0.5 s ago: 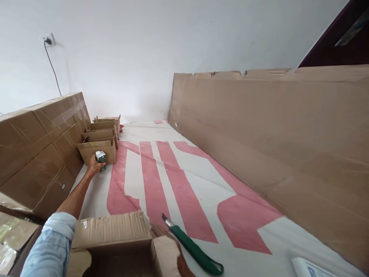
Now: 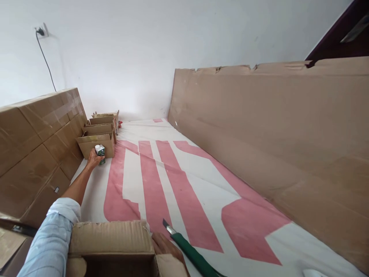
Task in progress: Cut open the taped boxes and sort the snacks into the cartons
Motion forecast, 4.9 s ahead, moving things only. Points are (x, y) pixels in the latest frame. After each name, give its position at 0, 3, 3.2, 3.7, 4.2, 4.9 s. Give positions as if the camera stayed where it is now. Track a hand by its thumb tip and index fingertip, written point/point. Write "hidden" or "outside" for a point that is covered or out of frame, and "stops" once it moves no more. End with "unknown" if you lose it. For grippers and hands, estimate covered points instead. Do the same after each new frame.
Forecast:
small green and white snack pack: (100, 153) (95, 174) (95, 174) hidden hidden hidden
open empty cardboard box: (117, 255) (99, 241) (84, 203) (89, 172) (78, 185) (78, 185)
small cardboard box with yellowish tape: (10, 250) (10, 250) (10, 250) (10, 250) (6, 254) (60, 259)
left hand: (104, 157)/(99, 152) outside/(89, 275) (75, 224)/(80, 220) (88, 181)/(85, 172) (12, 266)/outside outside/(32, 256)

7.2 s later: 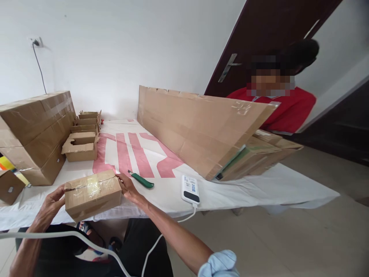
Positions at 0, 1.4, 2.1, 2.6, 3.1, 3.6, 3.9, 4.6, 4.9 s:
small cardboard box with yellowish tape: (93, 195) (93, 202) (93, 202) (93, 201) (97, 199) (101, 198) stops
green utility knife: (142, 180) (102, 186) (92, 190) (93, 186) (102, 184) (111, 182) (113, 182) (127, 173) (109, 182)
left hand: (74, 197)/(74, 190) (72, 210)/(76, 197) (74, 211)/(77, 197) (74, 208)/(76, 197) (75, 209)/(79, 195) (76, 209)/(81, 195) stops
right hand: (116, 178)/(112, 178) (102, 187)/(101, 190) (92, 190)/(92, 195) (92, 187)/(99, 188) unknown

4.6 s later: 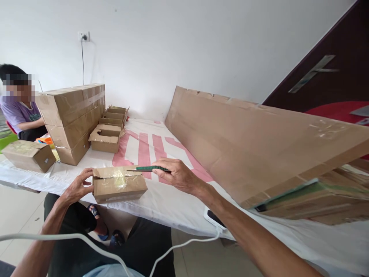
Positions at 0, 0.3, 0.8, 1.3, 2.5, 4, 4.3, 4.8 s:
green utility knife: (150, 168) (130, 172) (127, 173) (146, 174) (161, 186) stops
left hand: (98, 186)/(102, 176) (98, 188)/(103, 177) (98, 188)/(103, 177) (97, 188)/(103, 177) (97, 192)/(98, 162) (105, 179)/(104, 166) (89, 169)/(96, 160) (101, 188)/(98, 169)
right hand: (151, 170)/(147, 173) (134, 172)/(131, 175) (129, 173)/(129, 176) (148, 172)/(148, 176) (130, 184)/(134, 165) (129, 161)/(135, 165) (129, 163)/(134, 156) (125, 166)/(123, 168)

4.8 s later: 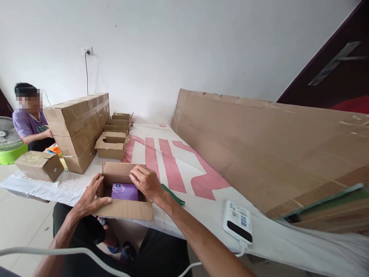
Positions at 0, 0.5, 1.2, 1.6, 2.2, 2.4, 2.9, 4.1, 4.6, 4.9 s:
purple soft packet: (125, 192) (125, 192) (121, 193) (121, 193) (120, 194) (120, 193) (120, 192) (120, 193) stops
left hand: (109, 198)/(105, 177) (114, 203)/(109, 179) (110, 179)/(104, 163) (106, 167)/(106, 172) (113, 175)/(108, 175) (112, 174)/(110, 176) (113, 171)/(110, 177) (113, 172)/(111, 177) (112, 172)/(112, 175) (110, 170)/(108, 175)
right hand: (132, 174)/(131, 177) (130, 199)/(132, 189) (127, 200)/(129, 193) (128, 202)/(130, 195) (127, 199)/(129, 194) (128, 197)/(129, 193) (125, 187)/(125, 177) (124, 199)/(123, 191) (120, 202)/(119, 192) (123, 201)/(121, 193)

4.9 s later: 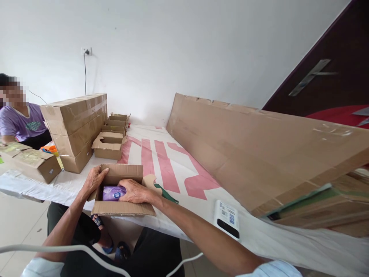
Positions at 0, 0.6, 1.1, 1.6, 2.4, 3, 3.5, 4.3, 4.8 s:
purple soft packet: (115, 193) (124, 169) (124, 163) (123, 166) (123, 169) (123, 165) stops
left hand: (108, 169)/(105, 175) (105, 163)/(103, 157) (122, 171)/(115, 152) (116, 164)/(113, 152) (112, 173)/(112, 164) (114, 172)/(116, 165) (117, 174)/(119, 167) stops
right hand: (120, 200)/(118, 193) (134, 167)/(131, 166) (131, 170)/(129, 156) (129, 174)/(126, 158) (134, 165)/(134, 158) (132, 164)/(134, 152) unknown

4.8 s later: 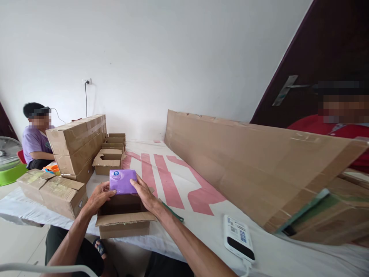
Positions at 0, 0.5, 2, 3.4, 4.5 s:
purple soft packet: (123, 182) (125, 180) (111, 176) (113, 167) (122, 161)
left hand: (118, 192)/(119, 186) (119, 193)/(121, 179) (107, 181)/(104, 173) (114, 175)/(114, 171) (113, 189)/(113, 183)
right hand: (130, 178)/(128, 168) (131, 183)/(136, 164) (155, 200)/(150, 199) (169, 214)/(169, 207) (169, 213)/(167, 207)

